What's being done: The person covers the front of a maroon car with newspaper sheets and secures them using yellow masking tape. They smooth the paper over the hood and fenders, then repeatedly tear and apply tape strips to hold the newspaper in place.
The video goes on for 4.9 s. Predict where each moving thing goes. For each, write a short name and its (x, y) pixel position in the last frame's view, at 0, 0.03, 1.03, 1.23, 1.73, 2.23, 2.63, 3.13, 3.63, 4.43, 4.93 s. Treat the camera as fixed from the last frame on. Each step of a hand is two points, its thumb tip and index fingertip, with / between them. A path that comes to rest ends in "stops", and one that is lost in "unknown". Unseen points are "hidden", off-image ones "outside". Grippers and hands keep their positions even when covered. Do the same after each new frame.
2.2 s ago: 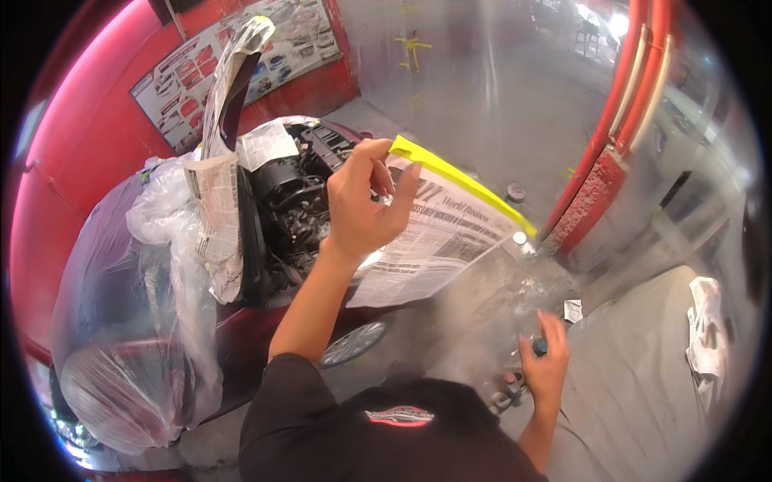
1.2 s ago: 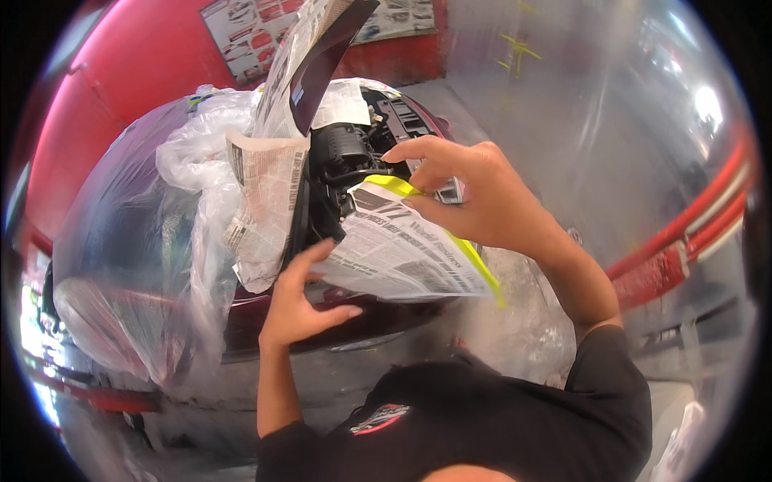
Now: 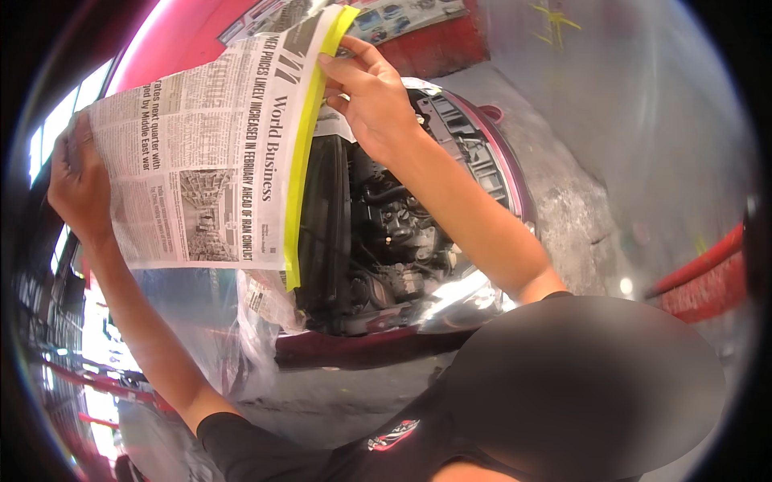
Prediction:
World Business newspaper sheet with yellow tape edge: (207, 163) (208, 166) (207, 175) (209, 163) (206, 159) (211, 150) (194, 150) (195, 152) stops
left hand: (86, 119)/(80, 116) (86, 120)/(81, 118) (107, 111)/(112, 123) (97, 115)/(97, 125) (63, 124)/(60, 138) (68, 119)/(63, 130) (60, 129)/(68, 139) (58, 133)/(61, 141) (63, 132)/(65, 143) stops
right hand: (324, 54)/(331, 44) (324, 55)/(329, 47) (320, 53)/(306, 68) (317, 47)/(300, 73) (325, 38)/(312, 61) (338, 26)/(319, 41) (332, 25)/(309, 51) (323, 19)/(297, 64) (319, 19)/(306, 78) (311, 77)/(294, 98) (294, 93)/(286, 111)

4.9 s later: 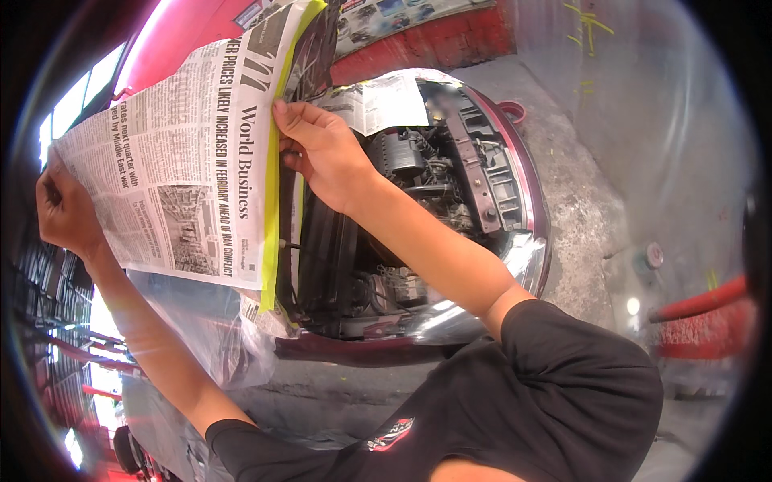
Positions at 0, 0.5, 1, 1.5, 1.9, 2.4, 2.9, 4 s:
left hand: (57, 152)/(62, 158) (58, 155)/(62, 161) (59, 155)/(63, 160) (60, 158)/(63, 159) (62, 162)/(66, 159) (64, 158)/(68, 155) (69, 158)/(72, 154) (75, 150)/(71, 151)
right hand: (275, 104)/(269, 123) (270, 92)/(266, 134) (297, 50)/(289, 111) (328, 68)/(319, 50) (274, 70)/(310, 26) (284, 64)/(320, 15) (282, 43)/(334, 3) (253, 83)/(288, 26)

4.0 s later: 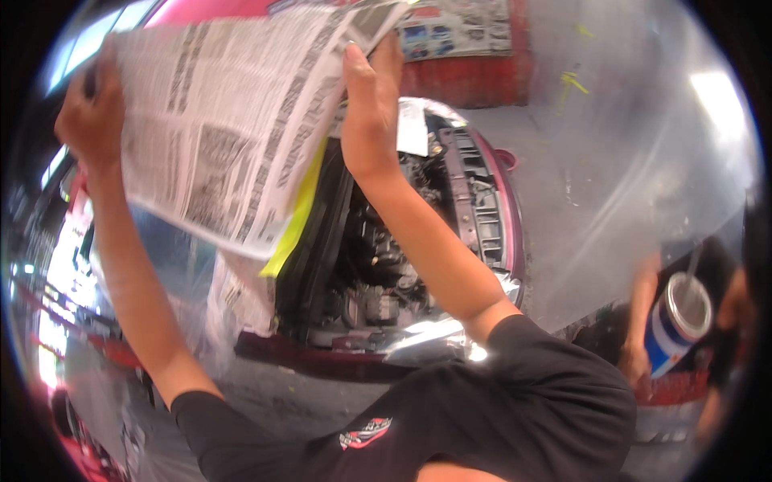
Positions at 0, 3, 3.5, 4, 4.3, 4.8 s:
World Business newspaper sheet with yellow tape edge: (229, 120) (283, 106) (231, 112) (221, 120) (226, 125) (207, 150)
right hand: (341, 56)/(376, 21) (324, 189)/(305, 193) (406, 147)/(394, 115) (292, 186)/(337, 117) (390, 35)/(409, 11) outside

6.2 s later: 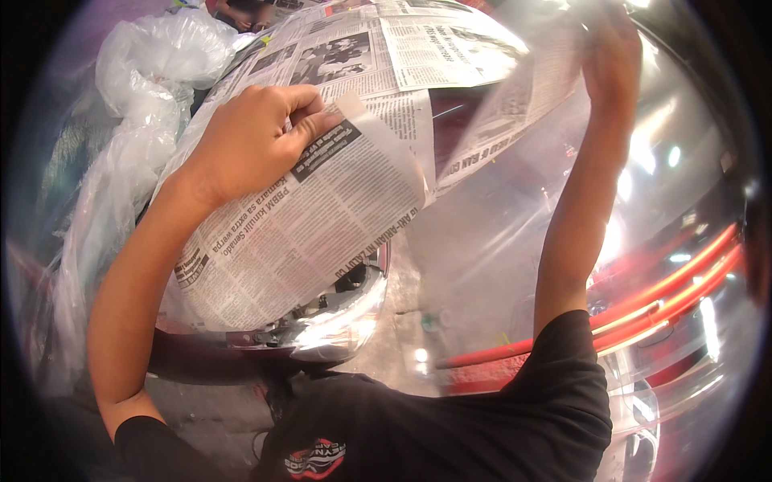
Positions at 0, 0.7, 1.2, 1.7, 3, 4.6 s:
World Business newspaper sheet with yellow tape edge: (519, 102) (395, 94) (397, 111) (399, 107) hidden (425, 105)
yellowed newspaper sheet with black headline box: (308, 217) (294, 223) (338, 225) (339, 207) hidden (274, 239)
left hand: (330, 120)/(303, 129) (331, 125)/(295, 133) (339, 173)/(306, 146) (352, 235)/(343, 134) (491, 373)/(512, 335) outside
right hand: (591, 10)/(580, 0) (407, 30)/(417, 26) (412, 57)/(393, 51) (402, 52)/(390, 46) (457, 472)/(463, 468) outside

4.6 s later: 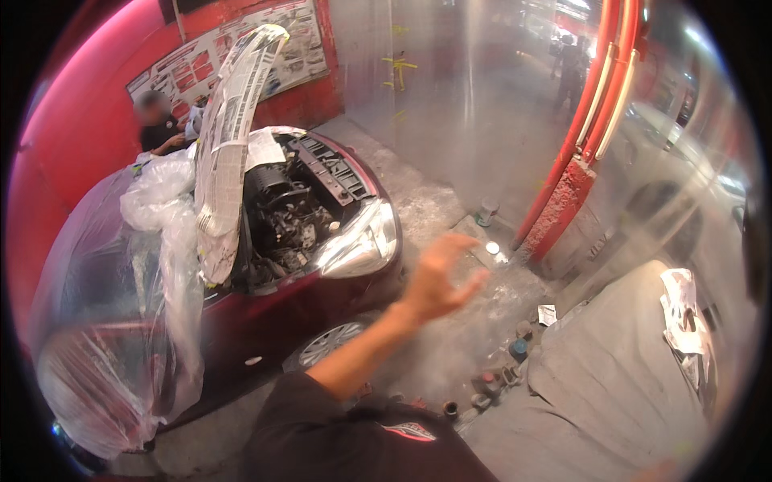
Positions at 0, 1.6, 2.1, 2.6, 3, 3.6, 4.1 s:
roll of yellow masking tape: hidden (299, 317) (293, 333) (286, 307) (297, 308) (291, 316) (353, 281)
short strip of yellow masking tape: hidden hidden hidden hidden hidden (268, 300) (199, 281)
left hand: (482, 275)/(475, 245) (281, 306)/(281, 300) (274, 314)/(273, 310) (272, 293)/(271, 289) (278, 297)/(277, 296) (251, 292)/(251, 290) (193, 284)/(188, 288)
right hand: (639, 425)/(639, 425) (304, 321)/(305, 315) (298, 326)/(297, 324) (295, 306)/(290, 307) (305, 312)/(301, 314) (287, 307)/(288, 312) (362, 256)/(355, 261)

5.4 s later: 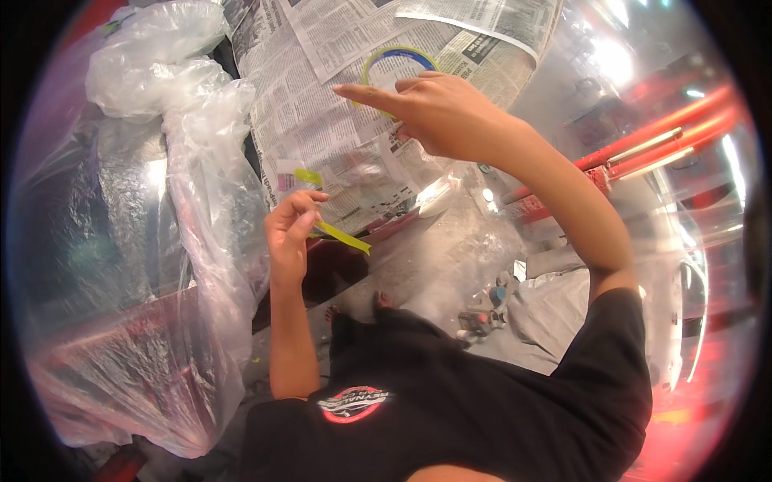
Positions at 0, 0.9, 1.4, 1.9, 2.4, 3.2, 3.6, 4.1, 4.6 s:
roll of yellow masking tape: (401, 80) (407, 41) (397, 48) (393, 47) (396, 48) (405, 49) (456, 217) (440, 261) (435, 278)
short strip of yellow masking tape: (343, 236) (362, 118) (347, 145) (366, 122) (365, 126) (376, 130) stops
left hand: (310, 217)/(316, 218) (344, 136)/(335, 133) (331, 140)/(317, 133) (358, 120)/(343, 102) (372, 130)/(345, 106) (407, 156)/(368, 115) (399, 164)/(354, 115) (438, 253)/(424, 230) (425, 269)/(416, 247)
right hand: (404, 129)/(342, 89) (393, 111)/(348, 48) (387, 107)/(341, 52) (385, 107)/(338, 59) (385, 110)/(341, 56) (381, 82)/(350, 44) (446, 240)/(438, 179) (442, 273)/(432, 230) (436, 288)/(420, 249)

